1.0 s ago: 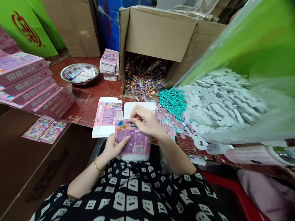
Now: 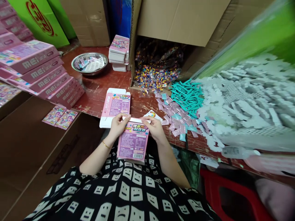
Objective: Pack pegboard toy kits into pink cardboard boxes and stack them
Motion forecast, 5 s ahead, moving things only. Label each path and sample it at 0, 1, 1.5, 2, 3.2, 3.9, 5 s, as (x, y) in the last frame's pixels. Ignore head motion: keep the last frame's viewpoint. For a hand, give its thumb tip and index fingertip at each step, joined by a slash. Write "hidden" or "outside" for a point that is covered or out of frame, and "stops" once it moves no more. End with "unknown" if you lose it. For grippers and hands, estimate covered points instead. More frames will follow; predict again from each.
pink cardboard kit box: (133, 141) (145, 147) (123, 128) (132, 120) (114, 110) (114, 106) (114, 106)
clear bag of colorful beads: hidden hidden hidden hidden hidden (138, 106) (139, 113)
left hand: (130, 117)/(128, 119) (134, 143)/(137, 133) (122, 121)/(117, 119) (132, 116)/(127, 111) (113, 102)/(104, 93) (143, 108)/(140, 109) (143, 115)/(140, 118)
right hand: (141, 120)/(141, 120) (151, 129)/(142, 129) (157, 102)/(156, 101) (161, 107)/(161, 105) unknown

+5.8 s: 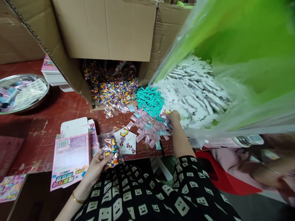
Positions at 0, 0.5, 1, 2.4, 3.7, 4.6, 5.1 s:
pink cardboard kit box: (71, 157) (71, 157) (71, 157) (74, 159) (60, 152) (48, 148) (40, 151)
clear bag of colorful beads: (111, 151) (116, 140) (111, 126) (81, 128) hidden hidden hidden
pattern card with white pegboard: (166, 113) (164, 115) (116, 134) (75, 127) (71, 150) hidden hidden
teal plastic tweezers: hidden hidden hidden (74, 118) (72, 154) hidden hidden
left hand: (113, 154)/(112, 150) (116, 145)/(115, 140) (115, 137)/(113, 134) (75, 152)/(55, 145) (66, 163)/(49, 158) (45, 151)/(48, 145) (65, 151)/(55, 143)
right hand: (164, 115)/(169, 114) (159, 117)/(161, 115) (147, 110)/(150, 107) (71, 115)/(82, 109) (78, 151)/(75, 133) (63, 141)/(53, 140) (75, 127)/(69, 121)

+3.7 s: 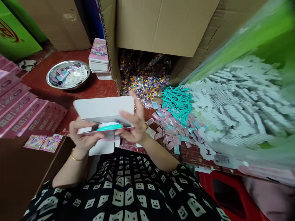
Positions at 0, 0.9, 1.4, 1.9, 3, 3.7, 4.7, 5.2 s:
pink cardboard kit box: (107, 122) (97, 117) (91, 117) outside outside stops
pink cardboard kit box: (105, 145) (105, 145) (105, 145) (105, 145) (100, 128) (90, 118) (86, 125) (94, 122)
left hand: (105, 133)/(94, 126) (88, 121)/(91, 117) (98, 126)/(91, 118) outside (106, 133)/(93, 118) (100, 119)/(72, 104) (86, 127)/(88, 120) (94, 124)/(86, 120)
right hand: (113, 127)/(113, 112) (102, 116)/(94, 114) (110, 107)/(107, 102) (110, 124)/(110, 122) (101, 117)/(105, 115) (109, 120)/(110, 101) (101, 123)/(93, 119) (104, 130)/(98, 109)

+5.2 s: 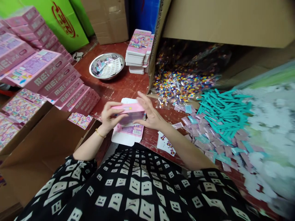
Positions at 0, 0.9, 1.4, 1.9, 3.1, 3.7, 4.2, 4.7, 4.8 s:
pink cardboard kit box: (130, 114) (141, 124) (132, 123) (131, 124) (127, 119) stops
clear bag of colorful beads: hidden hidden hidden hidden (145, 122) (147, 121) (164, 124) (155, 132) (153, 131)
pattern card with white pegboard: (167, 133) (167, 133) (167, 133) (167, 133) (186, 134) (294, 115) (178, 116) (159, 118) (155, 118)
left hand: (125, 115)/(119, 110) (135, 134)/(127, 120) (132, 120)/(125, 111) (146, 111)/(141, 96) (151, 121)/(145, 115) (151, 121)/(144, 114) (167, 114)/(167, 118) (162, 123)/(157, 118) (159, 122)/(155, 116)
right hand: (132, 122)/(132, 101) (178, 119)/(186, 124) (158, 110)/(156, 109) (181, 84)/(180, 86) (191, 131)/(193, 134) (294, 113)/(286, 114) (176, 120)/(181, 112) (206, 104)/(207, 103) (220, 98)/(219, 96)

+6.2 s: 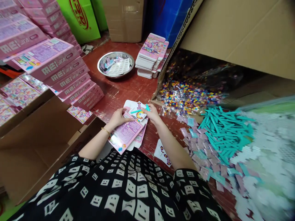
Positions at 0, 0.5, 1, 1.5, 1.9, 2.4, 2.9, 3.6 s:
pink cardboard kit box: (126, 132) (125, 134) (132, 114) (131, 114) (131, 120) (127, 118) (133, 114) (48, 50)
pattern card with white pegboard: (139, 111) (130, 116) hidden hidden hidden hidden hidden hidden
left hand: (134, 120)/(127, 110) (135, 122)/(128, 112) (131, 120)/(118, 107) (121, 108)/(121, 104) (119, 128)/(125, 117) (122, 121)/(126, 114) (130, 124)/(119, 109) (12, 51)/(15, 55)
right hand: (140, 106)/(145, 105) (131, 119)/(131, 118) (143, 123)/(141, 116) (140, 108)/(137, 105) (138, 125)/(136, 114) (136, 119)/(128, 113) (143, 117)/(139, 108) (144, 124)/(143, 121)

